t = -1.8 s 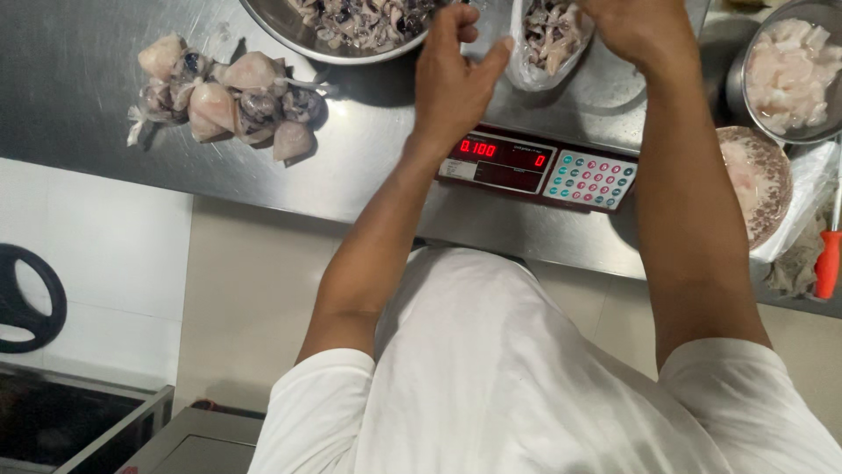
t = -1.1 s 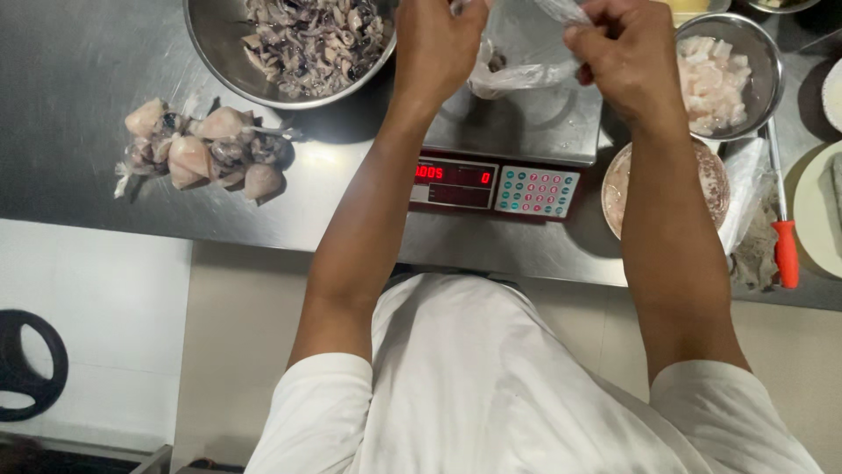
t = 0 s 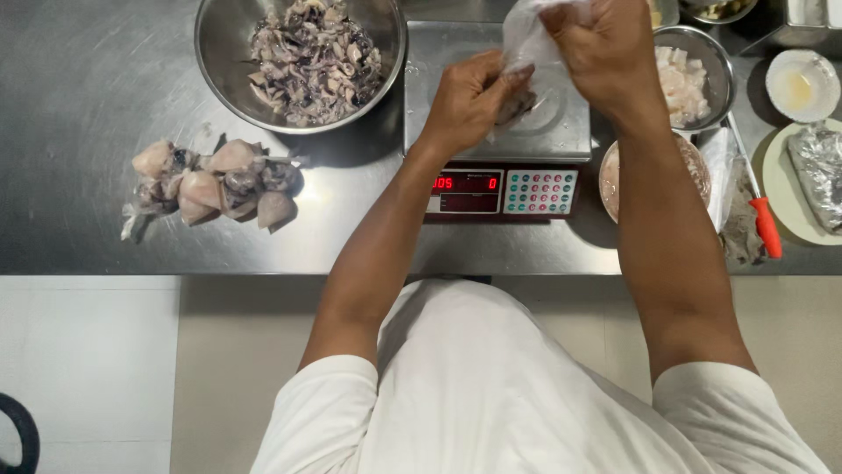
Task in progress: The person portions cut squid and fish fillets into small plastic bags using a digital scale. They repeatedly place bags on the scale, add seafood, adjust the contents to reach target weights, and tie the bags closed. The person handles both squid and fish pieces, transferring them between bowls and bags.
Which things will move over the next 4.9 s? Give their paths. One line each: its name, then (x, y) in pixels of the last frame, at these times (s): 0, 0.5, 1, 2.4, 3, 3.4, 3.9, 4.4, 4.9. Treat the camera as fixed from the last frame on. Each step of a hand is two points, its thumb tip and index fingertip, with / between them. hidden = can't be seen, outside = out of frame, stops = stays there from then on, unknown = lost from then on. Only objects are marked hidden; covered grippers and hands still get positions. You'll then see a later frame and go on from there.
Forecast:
clear plastic bag with squid: (522, 72) (526, 95) (548, 109) (520, 147) (549, 133) (543, 128) (543, 112) (525, 90) (546, 88)
left hand: (524, 77)/(528, 83) (545, 129)/(554, 100) (515, 162)/(509, 168) (505, 169)/(498, 160) (512, 174)/(500, 176) (542, 171)/(549, 178) (554, 152)/(556, 167) (510, 85)/(544, 88) (538, 81)/(567, 79)
right hand: (535, 17)/(544, 32) (517, 96)/(524, 69) (673, 50)/(680, 17) (528, 155)/(523, 140) (654, 74)/(646, 63) (549, 130)/(510, 131) (528, 66)/(510, 67) (618, 135)/(628, 110) (545, 126)/(543, 104)

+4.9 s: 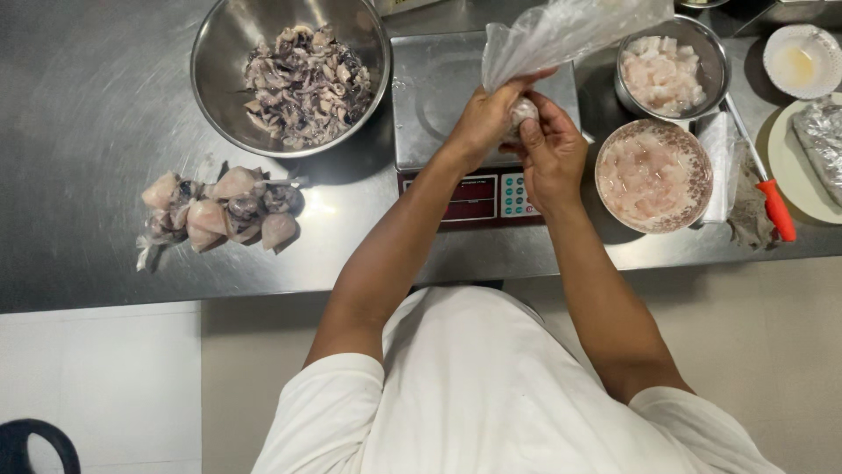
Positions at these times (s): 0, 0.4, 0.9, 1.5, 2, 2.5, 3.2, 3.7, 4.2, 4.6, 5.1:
clear plastic bag with squid: (521, 86) (523, 93) (523, 97) (524, 103) (486, 171) (497, 156) (470, 132) (495, 119) (593, 187) (528, 152) (511, 119)
left hand: (518, 79)/(548, 73) (517, 72)/(547, 74) (516, 81)/(543, 70) (520, 89)/(546, 83) (519, 142)/(526, 151) (512, 150)/(498, 169) (481, 110)/(472, 127) (490, 126)/(487, 119) (559, 176)/(571, 168) (537, 133)/(543, 117) (506, 115)/(513, 115)
right hand: (528, 122)/(525, 101) (536, 126)/(533, 110) (543, 128)/(522, 124) (536, 116)/(511, 137) (517, 171)/(494, 108) (515, 150)/(527, 156) (506, 143)/(515, 81) (519, 117)/(532, 149) (556, 157)/(538, 163) (548, 133)/(543, 140) (520, 125)/(533, 110)

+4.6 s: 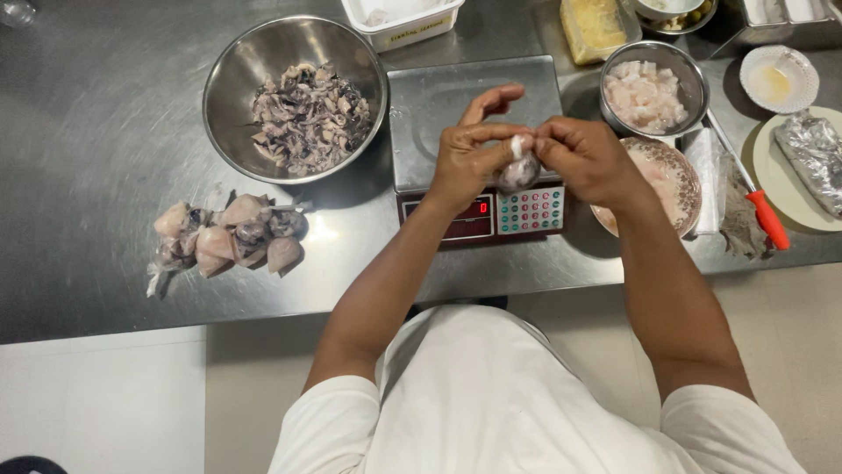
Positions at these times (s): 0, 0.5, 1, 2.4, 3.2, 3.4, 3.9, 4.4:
clear plastic bag with squid: (520, 166) (503, 137) (510, 121) (523, 131) (528, 139) (527, 141) (534, 137) (531, 117)
left hand: (526, 148)/(531, 133) (499, 134)/(506, 133) (500, 121)/(503, 113) (516, 127)/(519, 137) (516, 126)/(516, 131) (518, 130)/(525, 128) (532, 143)/(547, 149) (526, 135)/(536, 143)
right hand: (538, 148)/(533, 155) (510, 141)/(521, 127) (508, 131)/(514, 130) (537, 131)/(534, 128) (531, 114)/(531, 98) (529, 109)/(529, 98) (542, 86)/(536, 80) (553, 65)/(544, 66)

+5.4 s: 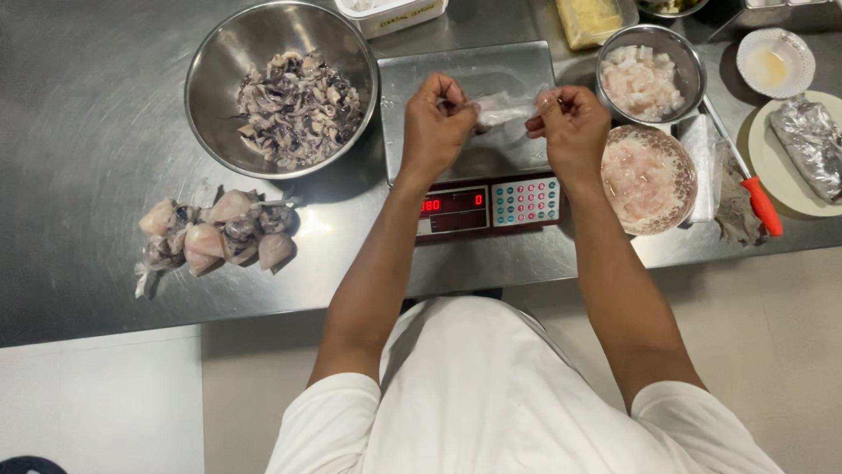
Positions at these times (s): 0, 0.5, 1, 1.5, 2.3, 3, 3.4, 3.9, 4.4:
clear plastic bag with squid: (497, 111) (503, 120) (506, 111) (509, 104) (480, 68) (479, 105) (491, 117) (498, 120) (498, 110)
handful of pale fish pieces: hidden hidden hidden hidden hidden hidden hidden (626, 183) (664, 180)
left hand: (474, 108)/(462, 109) (464, 114)/(478, 74) (469, 126)/(475, 114) (505, 98)/(499, 104) (461, 79)/(465, 70) (453, 140)/(471, 131) (463, 153)/(473, 95) (474, 148)/(477, 114) (484, 140)/(474, 115)
right hand: (544, 94)/(546, 98) (554, 123)/(563, 106) (543, 91)/(541, 83) (545, 76)/(546, 76) (524, 85)/(528, 87) (500, 149)/(507, 102) (535, 163)/(546, 122) (611, 200)/(627, 167) (651, 169)/(654, 162)

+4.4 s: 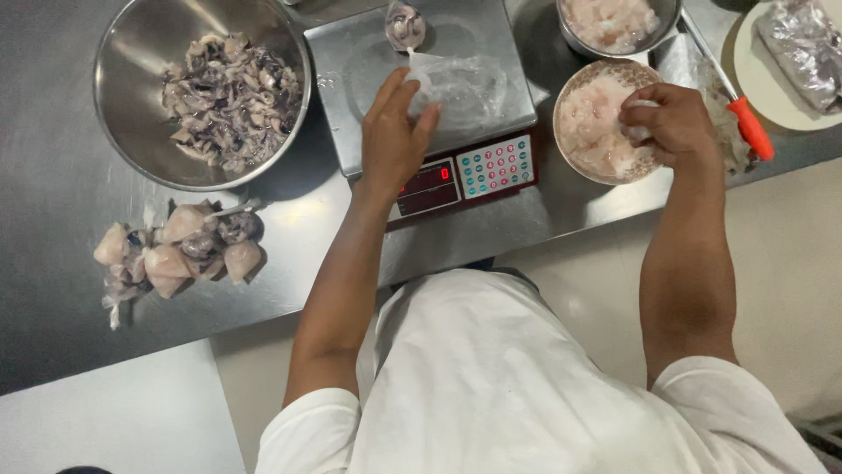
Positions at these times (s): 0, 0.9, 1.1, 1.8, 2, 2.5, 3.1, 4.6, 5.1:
clear plastic bag with squid: (441, 76) (418, 72) (428, 72) (435, 66) (439, 67) (428, 64) (407, 72) (425, 67) (429, 58)
handful of pale fish pieces: (637, 128) (411, 80) (412, 72) (412, 72) (412, 72) (412, 72) hidden hidden hidden
handful of pale fish pieces: hidden hidden hidden (629, 110) (645, 112) (485, 39) (405, 67) hidden hidden
left hand: (431, 113)/(416, 85) (423, 119)/(397, 59) (422, 110)/(398, 61) (411, 91)/(399, 80) (412, 107)/(403, 56) (415, 103)/(397, 38) (391, 82)/(376, 49) (432, 99)/(416, 132) (426, 84)/(432, 103)
right hand: (623, 114)/(627, 106) (440, 56)/(429, 41) (515, 22)/(517, 25) (622, 115)/(625, 103) (637, 102)/(646, 88) (492, 34)/(486, 18) (467, 50)/(472, 45) (471, 83)/(481, 72) (462, 83)/(456, 101)

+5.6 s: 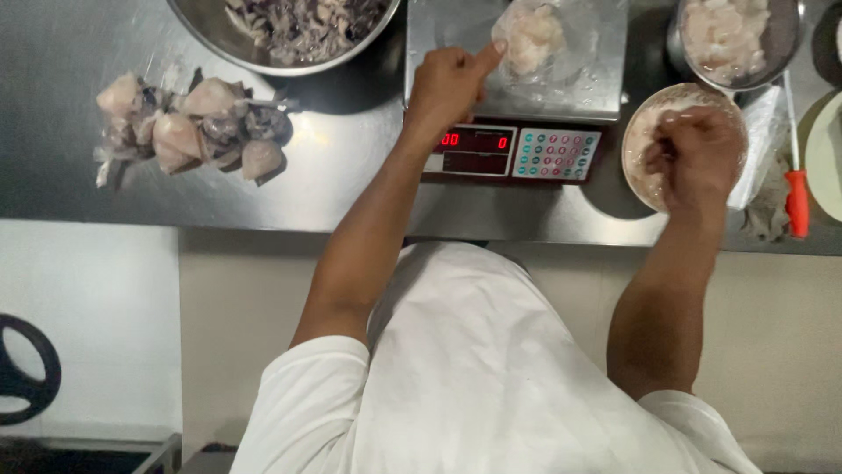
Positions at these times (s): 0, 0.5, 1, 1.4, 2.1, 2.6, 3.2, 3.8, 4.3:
clear plastic bag with squid: (542, 42) (518, 49) (530, 41) (517, 33) (537, 39) (526, 42) (546, 37) (543, 36) (574, 55)
left hand: (498, 47)/(479, 87) (423, 31)/(411, 61) (488, 59)/(482, 38) (475, 42)/(464, 37) (512, 49)/(511, 22) (481, 37)/(497, 2) outside outside (534, 68)/(546, 91)
right hand: (664, 117)/(673, 119) (676, 117)/(678, 105) (574, 44)/(573, 33) (535, 28)/(533, 13) (668, 109)/(672, 80) (580, 70)/(576, 55) (624, 25)/(617, 20) (540, 15)/(535, 3) (561, 28)/(559, 27)

